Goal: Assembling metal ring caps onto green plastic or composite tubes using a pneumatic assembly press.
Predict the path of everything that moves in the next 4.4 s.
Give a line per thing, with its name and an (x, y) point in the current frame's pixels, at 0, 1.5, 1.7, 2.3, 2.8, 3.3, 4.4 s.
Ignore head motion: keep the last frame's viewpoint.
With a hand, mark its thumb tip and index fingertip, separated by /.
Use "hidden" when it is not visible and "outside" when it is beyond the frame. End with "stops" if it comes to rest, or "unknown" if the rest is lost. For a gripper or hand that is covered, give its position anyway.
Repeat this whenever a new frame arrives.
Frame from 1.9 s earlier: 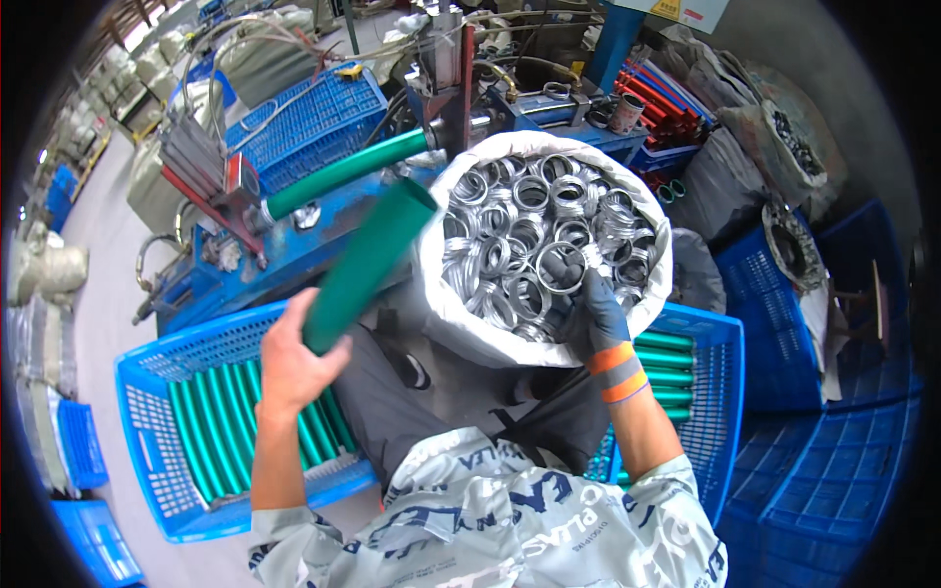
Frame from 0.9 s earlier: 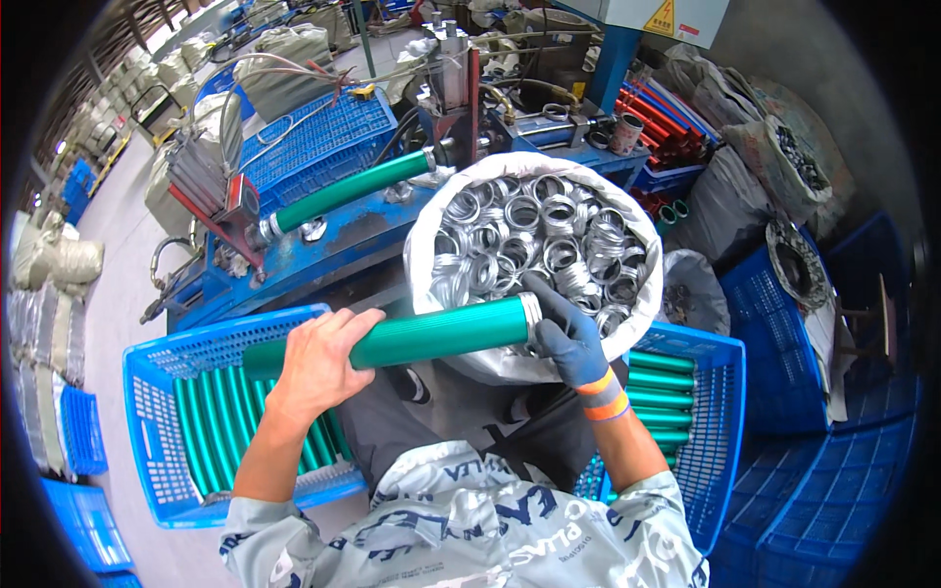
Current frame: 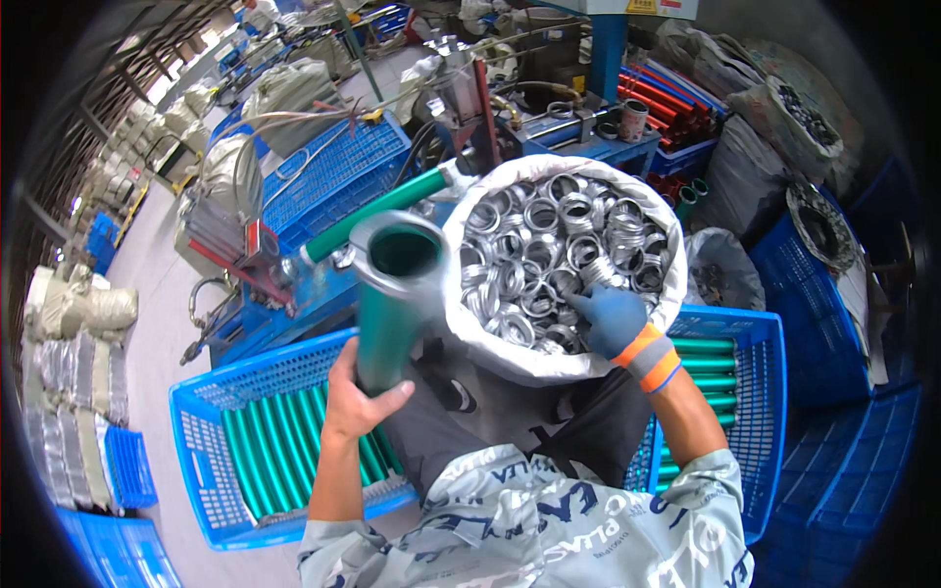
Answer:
green tube with metal end rings: (375, 209) (375, 209) (375, 209) (375, 209) (348, 225) (357, 65) (764, 246)
green tube: (388, 323) (380, 352) (380, 347) (346, 321) (279, 346) (308, 278) (363, 216)
silver threaded ring cap: (398, 247) (239, 376) (241, 373) (258, 371) (237, 418) (232, 336) (294, 262)
silver threaded ring cap: hidden (527, 325) (528, 319) (421, 263) (291, 269) (362, 210) (433, 173)
left hand: (409, 387)/(388, 343) (359, 362)/(356, 334) (368, 356)/(361, 329) (313, 346)/(334, 325) (268, 379)/(282, 365) (298, 297)/(316, 286) (360, 216)/(362, 219)
right hand: (582, 327)/(575, 302) (534, 335)/(527, 289) (532, 321)/(524, 291) (523, 246)/(519, 204) (388, 201)/(381, 177) (421, 124)/(408, 80) (727, 313)/(736, 251)

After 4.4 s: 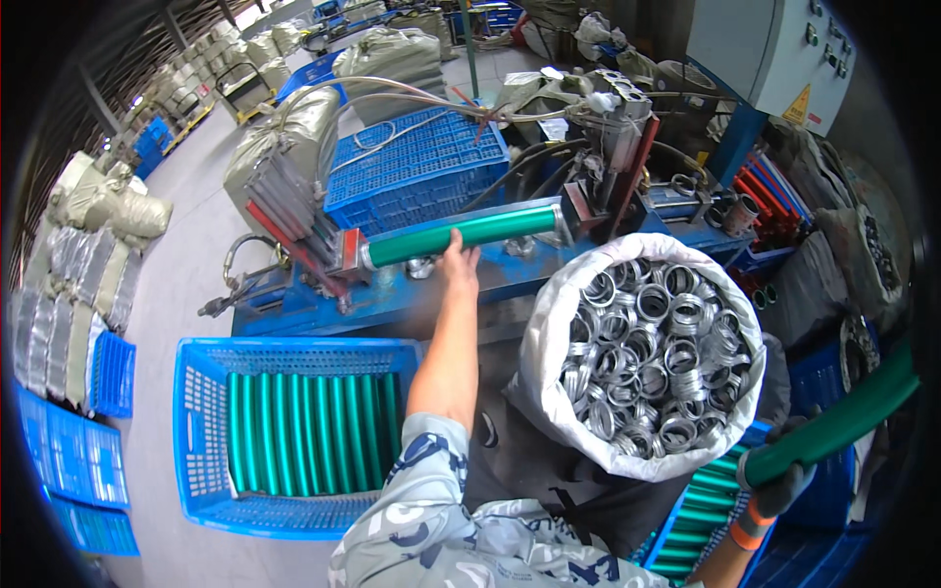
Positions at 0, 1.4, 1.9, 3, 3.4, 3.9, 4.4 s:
green tube with metal end rings: (841, 422) (848, 428) (723, 554) hidden hidden hidden hidden
left hand: (456, 230)/(454, 230) (439, 312)/(439, 306) (400, 343)/(395, 333) (380, 438)/(364, 434) (371, 468)/(356, 466) (285, 463)/(265, 464) (337, 471)/(305, 468)
right hand: (797, 471)/(816, 411) (784, 486)/(794, 458) (694, 554)/(691, 565) (706, 451)/(718, 419) (609, 388)/(615, 388) (662, 411)/(663, 406) (623, 414)/(623, 389)

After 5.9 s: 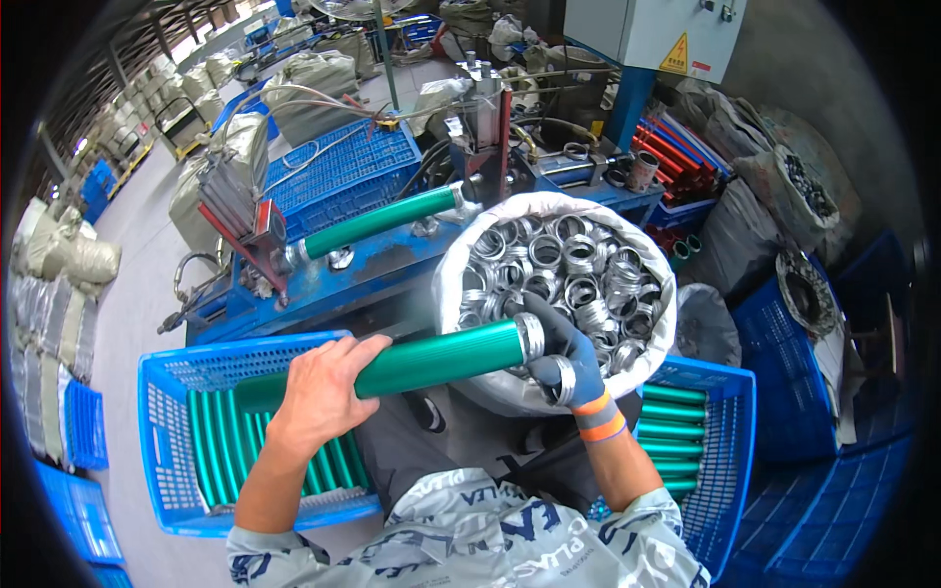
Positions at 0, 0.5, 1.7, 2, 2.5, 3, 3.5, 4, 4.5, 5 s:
green tube: (379, 219) (379, 219) (379, 219) (379, 219) (379, 219) (379, 219) (373, 219) (566, 57) (758, 288) (712, 290)
green tube: (390, 369) (389, 369) (317, 393) (362, 378) (353, 367) (296, 347) (237, 392) (318, 239) (364, 223) (361, 222)
silver threaded ring cap: (301, 250) (301, 250) (301, 250) (301, 250) (301, 250) (301, 250) (304, 245) (415, 184) (816, 105) (764, 128)
silver threaded ring cap: (457, 196) (457, 196) (457, 196) (457, 196) (457, 196) (457, 196) (436, 191) (536, 242) (629, 419) (600, 425)
silver threaded ring cap: (529, 337) (523, 336) (183, 356) (221, 384) (212, 378) (210, 393) (183, 447) (218, 276) (283, 254) (281, 253)
silver threaded ring cap: (562, 379) (556, 377) (541, 346) (522, 348) (504, 346) (383, 299) (276, 330) (432, 198) (448, 198) (444, 195)
left hand: (368, 395)/(382, 343) (381, 393)/(395, 340) (268, 384)/(298, 360) (311, 380)/(340, 354) (319, 372)/(337, 347) (260, 365)/(286, 346) (228, 414)/(245, 397) (313, 243)/(323, 238) (359, 212)/(368, 222) (355, 227)/(363, 238)
right hand: (534, 371)/(526, 299) (525, 362)/(521, 302) (580, 348)/(537, 324) (531, 377)/(536, 310) (498, 376)/(495, 317) (467, 230)/(468, 198) (405, 213)/(392, 187) (531, 168)/(547, 123) (681, 387)/(701, 315) (662, 382)/(656, 333)

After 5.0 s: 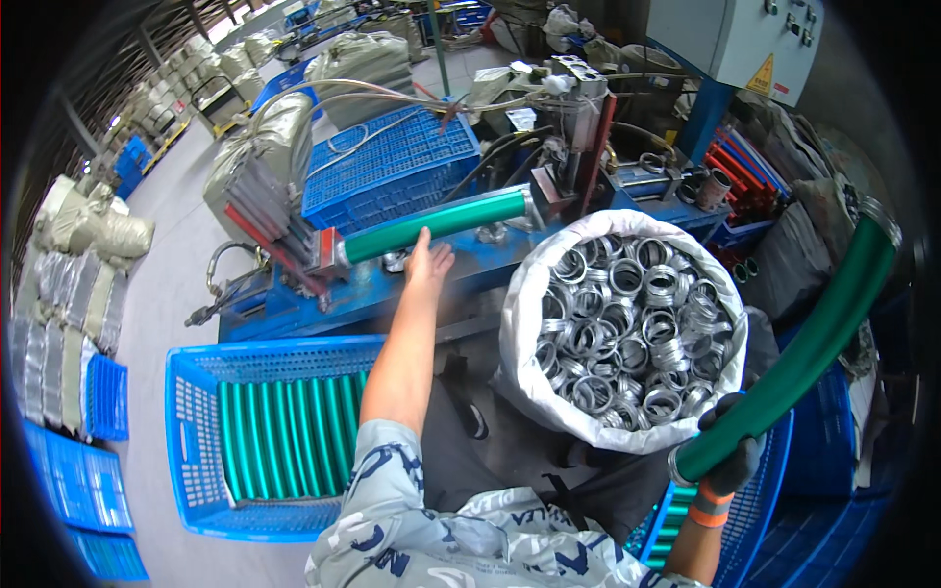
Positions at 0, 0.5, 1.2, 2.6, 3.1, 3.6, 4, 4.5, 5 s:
green tube: (806, 360) (813, 381) (812, 458) hidden hidden hidden hidden hidden hidden
green tube: hidden hidden hidden hidden (378, 440) (382, 440) (327, 410) (501, 437) (492, 456)
silver threaded ring cap: (879, 219) (889, 252) (893, 395) hidden hidden hidden hidden hidden hidden
silver threaded ring cap: (678, 467) (684, 490) (710, 502) hidden hidden hidden hidden hidden hidden
silver threaded ring cap: hidden hidden hidden hidden hidden hidden hidden (644, 403) (635, 434)
left hand: (426, 227)/(431, 237) (443, 216)/(444, 223) (425, 337)/(419, 329) (366, 427)/(341, 426) (396, 474)/(373, 472) (411, 472)/(405, 475) (348, 402)/(337, 399) (496, 455)/(508, 412) (491, 473)/(518, 431)
right hand: (753, 445)/(749, 390) (760, 463)/(763, 401) (760, 486)/(774, 473) (753, 443)/(760, 428) (644, 420)/(641, 398) (650, 421)/(652, 419) (667, 420)/(670, 426) (660, 414)/(647, 383) (636, 460)/(636, 391)

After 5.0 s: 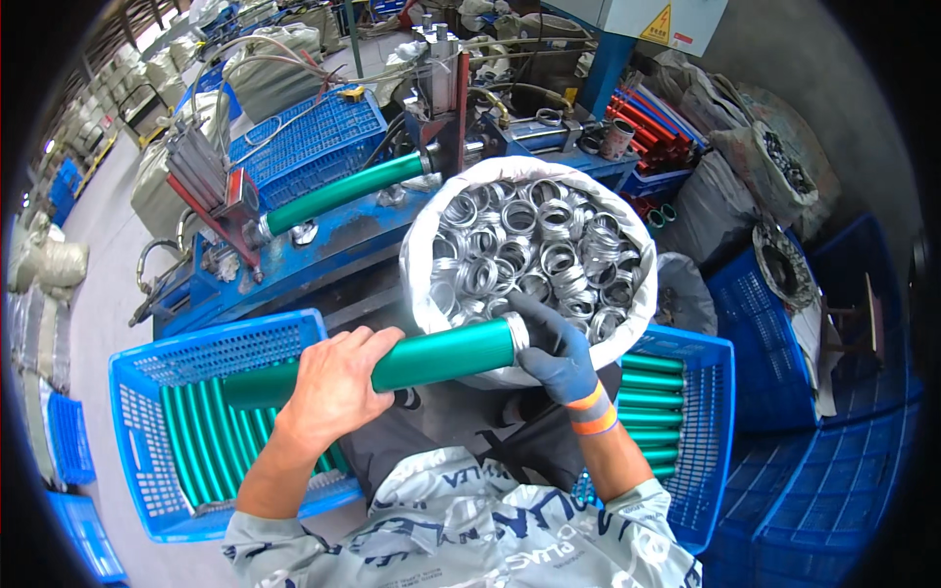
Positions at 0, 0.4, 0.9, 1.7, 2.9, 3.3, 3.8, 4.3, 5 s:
green tube: (379, 367) (383, 366) (393, 368) (399, 377) (404, 364) (327, 351) (382, 356) (369, 346) (278, 356)
silver threaded ring cap: (518, 337) (515, 336) (516, 337) (515, 341) (486, 345) (188, 345) (239, 374) (229, 360) (172, 383)
silver threaded ring cap: hidden hidden hidden hidden hidden (569, 325) (529, 332) (513, 325) (349, 295)
left hand: (383, 386)/(399, 339) (390, 380)/(405, 338) (398, 382)/(409, 338) (405, 390)/(416, 347) (389, 386)/(385, 339) (253, 345)/(277, 323) (326, 363)/(340, 339) (318, 353)/(330, 328) (244, 377)/(257, 359)
right hand: (520, 360)/(514, 297) (517, 355)/(513, 302) (493, 355)/(510, 281) (499, 350)/(507, 294) (544, 363)/(542, 305) (575, 340)/(570, 331) (532, 358)/(529, 311) (510, 345)/(512, 299) (366, 178)/(358, 161)

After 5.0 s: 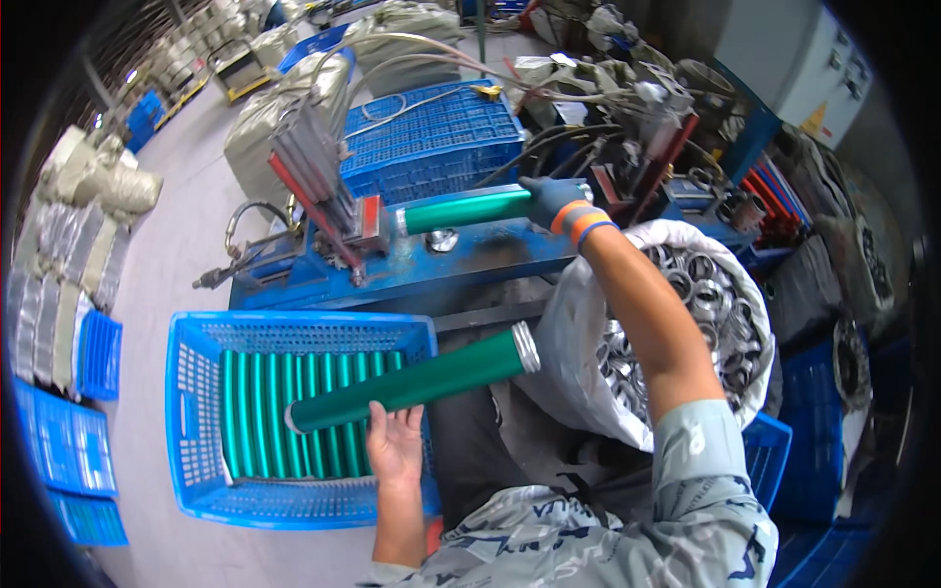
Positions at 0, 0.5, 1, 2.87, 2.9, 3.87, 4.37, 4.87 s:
green tube: (493, 206) (495, 160) (838, 270) (678, 528) (685, 526) hidden hidden hidden
green tube: (412, 385) (418, 339) (496, 202) stops
green tube: hidden hidden hidden hidden hidden (397, 417) (408, 408) (356, 361)
silver threaded ring cap: (401, 222) (385, 129) (861, 119) hidden hidden hidden hidden hidden
silver threaded ring cap: (585, 193) (673, 282) (772, 432) hidden hidden hidden hidden hidden
silver threaded ring cap: (293, 417) (289, 363) (381, 216) hidden hidden (403, 219) stops
silver threaded ring cap: (526, 347) (539, 306) (599, 194) hidden hidden (587, 193) stops
left hand: (370, 405)/(386, 385) (383, 352)/(392, 337) (495, 196)/(486, 199) (420, 409)/(410, 408) (427, 422)/(417, 420) (417, 449)/(406, 449) (430, 434)/(418, 439) (380, 369)/(364, 363)
right hand: (535, 207)/(525, 186) (567, 196)/(564, 161) (832, 347)/(804, 310) (650, 516)/(648, 527) (664, 513)/(662, 520) (656, 413)/(655, 384) (656, 420)/(663, 375) (717, 374)/(688, 352)

